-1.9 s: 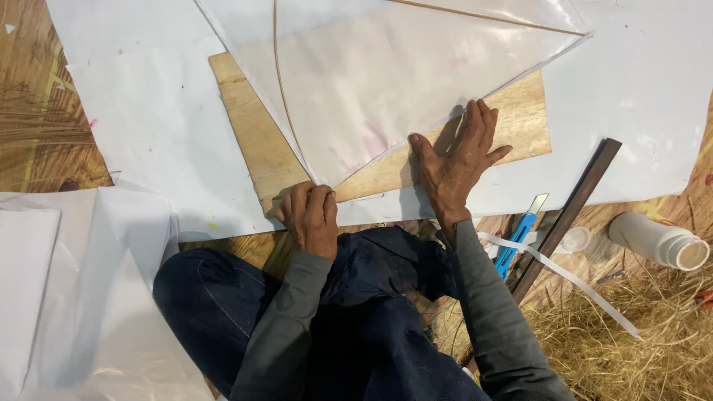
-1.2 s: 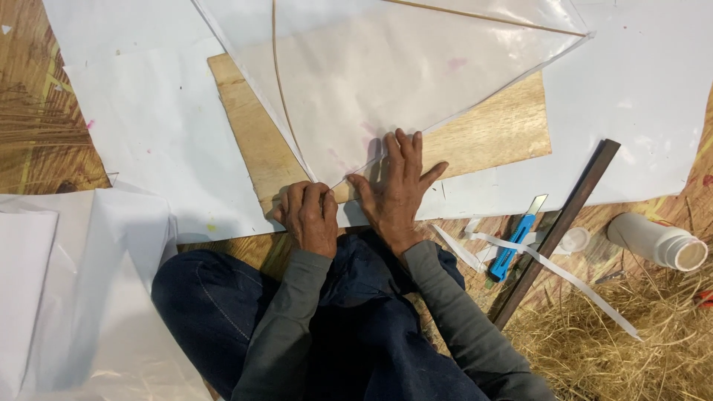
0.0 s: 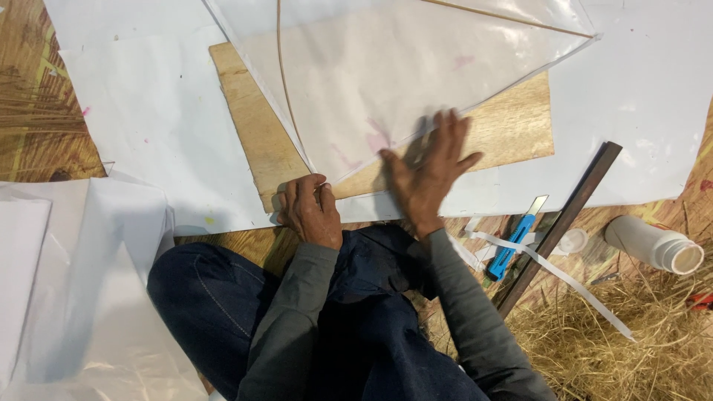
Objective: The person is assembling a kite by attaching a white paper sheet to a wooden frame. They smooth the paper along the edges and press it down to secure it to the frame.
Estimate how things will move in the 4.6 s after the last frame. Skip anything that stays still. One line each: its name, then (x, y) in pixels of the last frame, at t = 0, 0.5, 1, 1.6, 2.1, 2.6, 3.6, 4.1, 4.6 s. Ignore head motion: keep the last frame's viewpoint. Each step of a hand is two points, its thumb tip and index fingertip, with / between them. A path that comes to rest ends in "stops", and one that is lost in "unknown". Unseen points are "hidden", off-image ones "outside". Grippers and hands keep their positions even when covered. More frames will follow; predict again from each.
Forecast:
left hand: (320, 182)/(322, 181) (306, 186)/(312, 177) (320, 185)/(318, 179) (312, 186)/(308, 183) (327, 190)/(316, 183) (321, 192)/(301, 176) (316, 193)/(313, 186) stops
right hand: (375, 145)/(438, 111) (351, 163)/(399, 125) (349, 162)/(394, 124) (339, 208)/(362, 169) (333, 203)/(360, 163) (335, 205)/(348, 171) (332, 196)/(321, 174) (331, 196)/(319, 174) (341, 204)/(343, 169)

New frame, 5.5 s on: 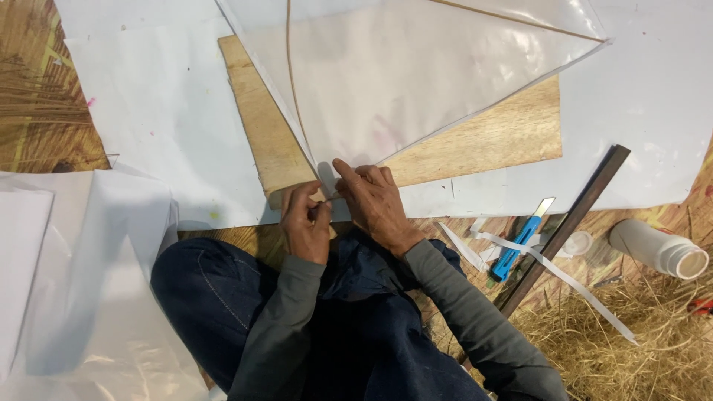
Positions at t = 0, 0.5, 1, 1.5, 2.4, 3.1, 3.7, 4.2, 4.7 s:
left hand: (321, 201)/(318, 183) (325, 197)/(329, 192) (328, 191)/(329, 193) (325, 188)/(315, 182) (317, 190)/(307, 181) (340, 181)/(331, 181) (336, 181)/(331, 180) (335, 186)/(327, 182) (330, 187)/(319, 180)
right hand: (342, 184)/(336, 159) (340, 185)/(337, 148) (347, 183)/(343, 140) (347, 181)/(346, 137) (394, 153)/(409, 111) (348, 202)/(374, 162) (348, 195)/(375, 155) (340, 195)/(386, 147) (367, 183)/(408, 145)

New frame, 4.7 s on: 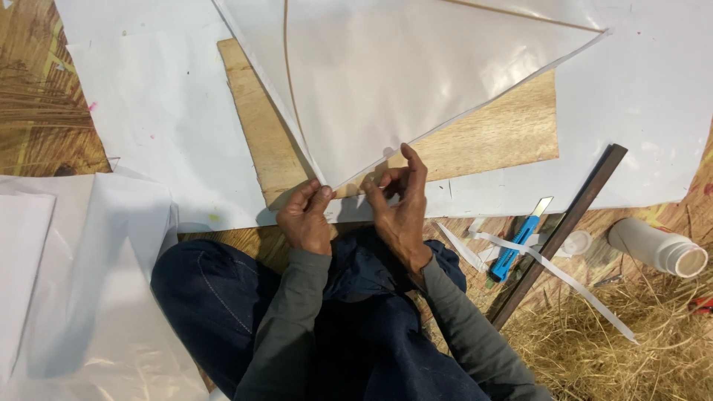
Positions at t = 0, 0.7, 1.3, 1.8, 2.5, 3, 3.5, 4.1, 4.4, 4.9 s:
white paper kite with wooden frame: (388, 53) (381, 76) (451, 71) (451, 71) (451, 71) (374, 70) stops
left hand: (329, 188)/(318, 181) (280, 189)/(277, 185) (543, 212)/(567, 223) unknown
right hand: (365, 183)/(405, 145) (405, 186)/(405, 153) (660, 242)/(680, 219) (484, 210)/(521, 180) (652, 221)/(712, 219) (668, 260)/outside (639, 268)/(676, 263) (633, 262)/(677, 257) (649, 264)/(684, 267) (610, 225)/(624, 213)

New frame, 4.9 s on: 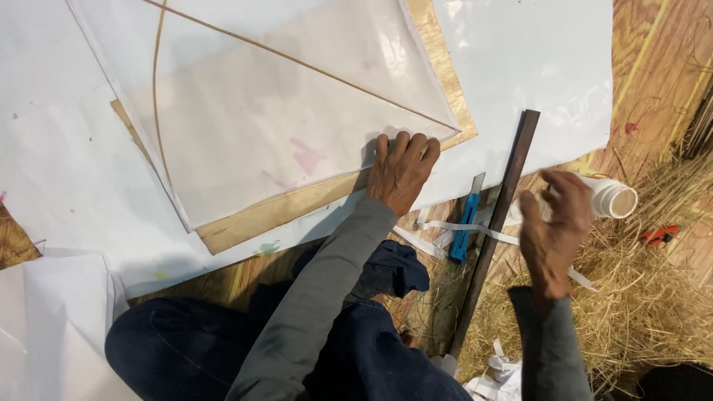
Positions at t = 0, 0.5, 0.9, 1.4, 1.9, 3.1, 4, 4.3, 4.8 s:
left hand: (409, 152)/(427, 150) (423, 155)/(433, 144) (418, 154)/(426, 147) (408, 160)/(411, 161) (406, 158)/(410, 159) (411, 154)/(408, 158) (400, 167)/(412, 143) (383, 164)/(395, 146) (356, 178)/(361, 168)
right hand: (527, 190)/(538, 175) (468, 140)/(461, 131) (483, 145)/(465, 141) (446, 159)/(430, 147) (469, 160)/(456, 138) (450, 165)/(442, 138) (445, 179)/(435, 145) (579, 169)/(594, 150) (573, 207)/(609, 212)

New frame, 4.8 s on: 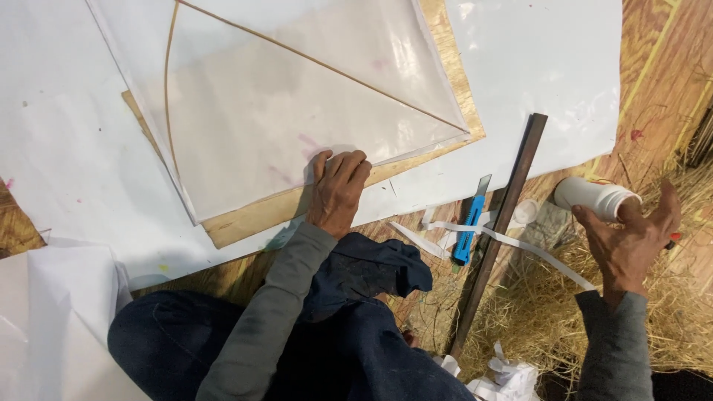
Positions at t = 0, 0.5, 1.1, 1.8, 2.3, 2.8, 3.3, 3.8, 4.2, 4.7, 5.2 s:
white paper kite with wooden frame: (283, 87) (284, 86) (289, 79) (288, 79) (298, 94) stops
left hand: (363, 176)/(368, 166) (369, 175)/(373, 162) (375, 166)/(379, 166) (363, 171)/(367, 164) (372, 182)/(375, 175) (371, 182)/(376, 180) (365, 186)/(371, 184) stops
right hand: (578, 210)/(614, 216) (578, 208)/(616, 212) (475, 185)/(490, 158) (444, 199)/(458, 171) (443, 199)/(456, 171) (434, 182)/(440, 154) (417, 189)/(412, 162) (407, 187)/(408, 162) (419, 180)/(422, 156) (469, 158)/(477, 133) (481, 154)/(491, 131)

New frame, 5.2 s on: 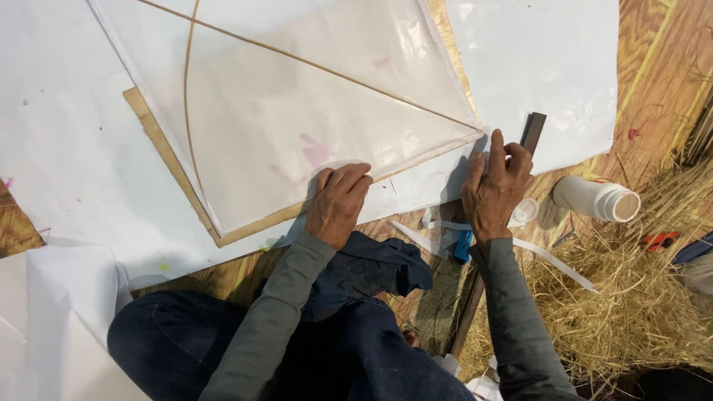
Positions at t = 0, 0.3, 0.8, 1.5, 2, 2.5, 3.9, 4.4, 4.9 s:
left hand: (366, 188)/(368, 184) (342, 201)/(344, 190) (329, 204)/(331, 189) (326, 206)/(326, 196) (325, 200)/(324, 197) (315, 197)/(308, 202) (305, 193)/(299, 204) stops
right hand: (480, 155)/(490, 132) (419, 182)/(427, 156) (355, 210)/(355, 184) (400, 190)/(405, 166) (597, 205)/(627, 210) (570, 205)/(608, 210) (394, 192)/(396, 165) (399, 190)/(402, 167) (597, 209)/(618, 209)

